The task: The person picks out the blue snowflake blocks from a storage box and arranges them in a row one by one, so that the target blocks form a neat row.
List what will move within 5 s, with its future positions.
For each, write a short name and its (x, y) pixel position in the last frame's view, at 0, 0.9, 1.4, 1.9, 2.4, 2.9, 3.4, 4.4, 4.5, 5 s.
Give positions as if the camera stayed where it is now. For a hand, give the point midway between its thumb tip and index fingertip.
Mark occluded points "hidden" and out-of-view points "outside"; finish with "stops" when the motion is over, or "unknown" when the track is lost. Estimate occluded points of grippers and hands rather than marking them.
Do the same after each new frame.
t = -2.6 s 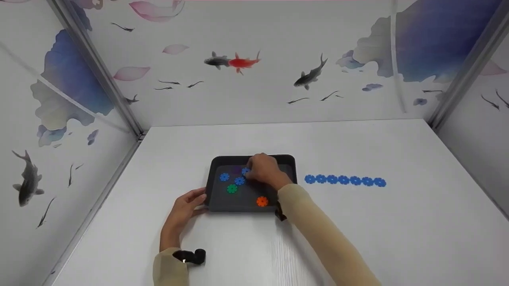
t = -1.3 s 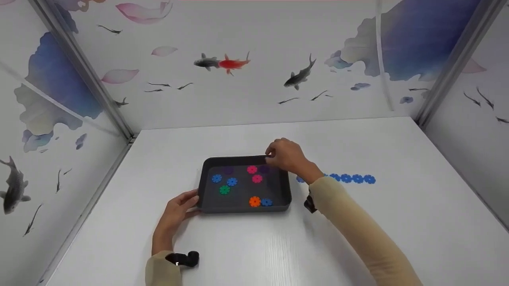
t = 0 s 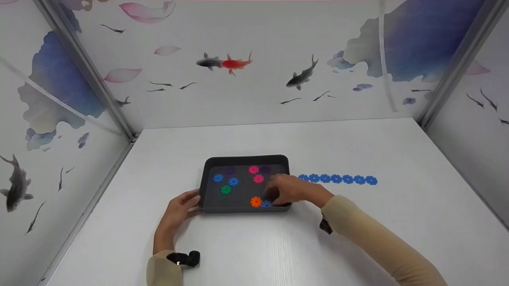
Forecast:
blue snowflake block: (266, 203) (266, 201) (268, 192) (282, 176) (317, 165) (356, 167) (378, 175) (383, 180) stops
right hand: (272, 201) (272, 202) (273, 193) (289, 179) (322, 169) (360, 170) (380, 177) (383, 177) (380, 174) (349, 159)

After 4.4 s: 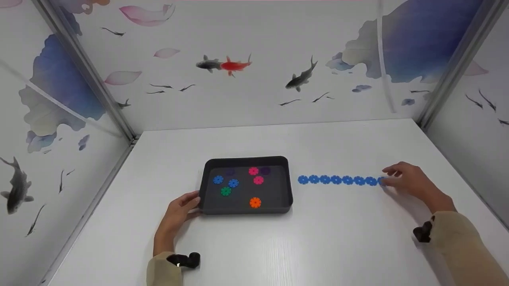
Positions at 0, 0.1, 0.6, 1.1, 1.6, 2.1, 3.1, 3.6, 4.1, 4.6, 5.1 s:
right hand: (383, 178) (380, 174) (349, 160) (317, 161) (288, 167) (260, 169) (241, 179) (239, 181) stops

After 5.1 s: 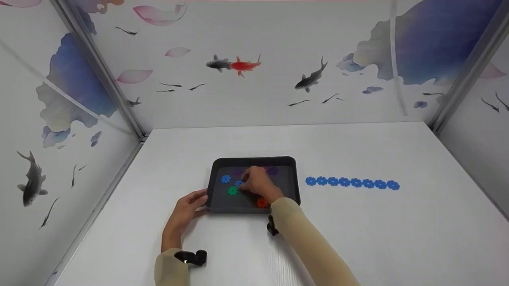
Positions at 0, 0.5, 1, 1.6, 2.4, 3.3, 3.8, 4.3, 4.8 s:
blue snowflake block: (239, 184) (239, 183) (243, 176) (260, 176) (312, 167) (380, 155) (398, 169) (406, 182) (406, 186)
right hand: (244, 184) (244, 183) (248, 178) (266, 179) (315, 170) (383, 158) (400, 171) (408, 184) (408, 185)

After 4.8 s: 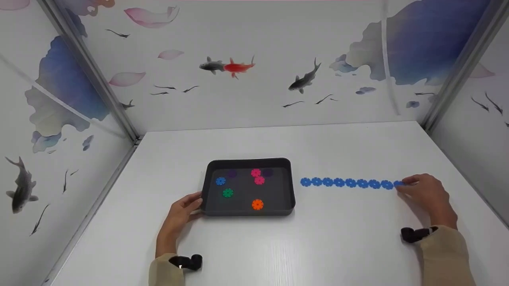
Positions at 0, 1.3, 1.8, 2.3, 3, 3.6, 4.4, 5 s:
right hand: (402, 185) (318, 169) (289, 184) (260, 183) (233, 182) (226, 180) stops

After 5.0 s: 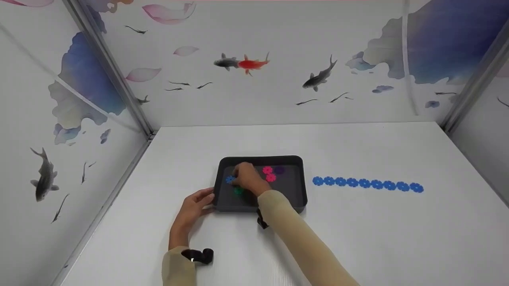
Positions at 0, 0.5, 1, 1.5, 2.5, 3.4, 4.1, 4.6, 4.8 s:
blue snowflake block: (230, 180) (230, 180) (231, 180) (231, 178) (243, 175) (277, 177) (314, 172) (339, 173) (351, 174)
right hand: (236, 179) (236, 179) (236, 182) (236, 179) (248, 176) (284, 180) (316, 175) (343, 177) (355, 177)

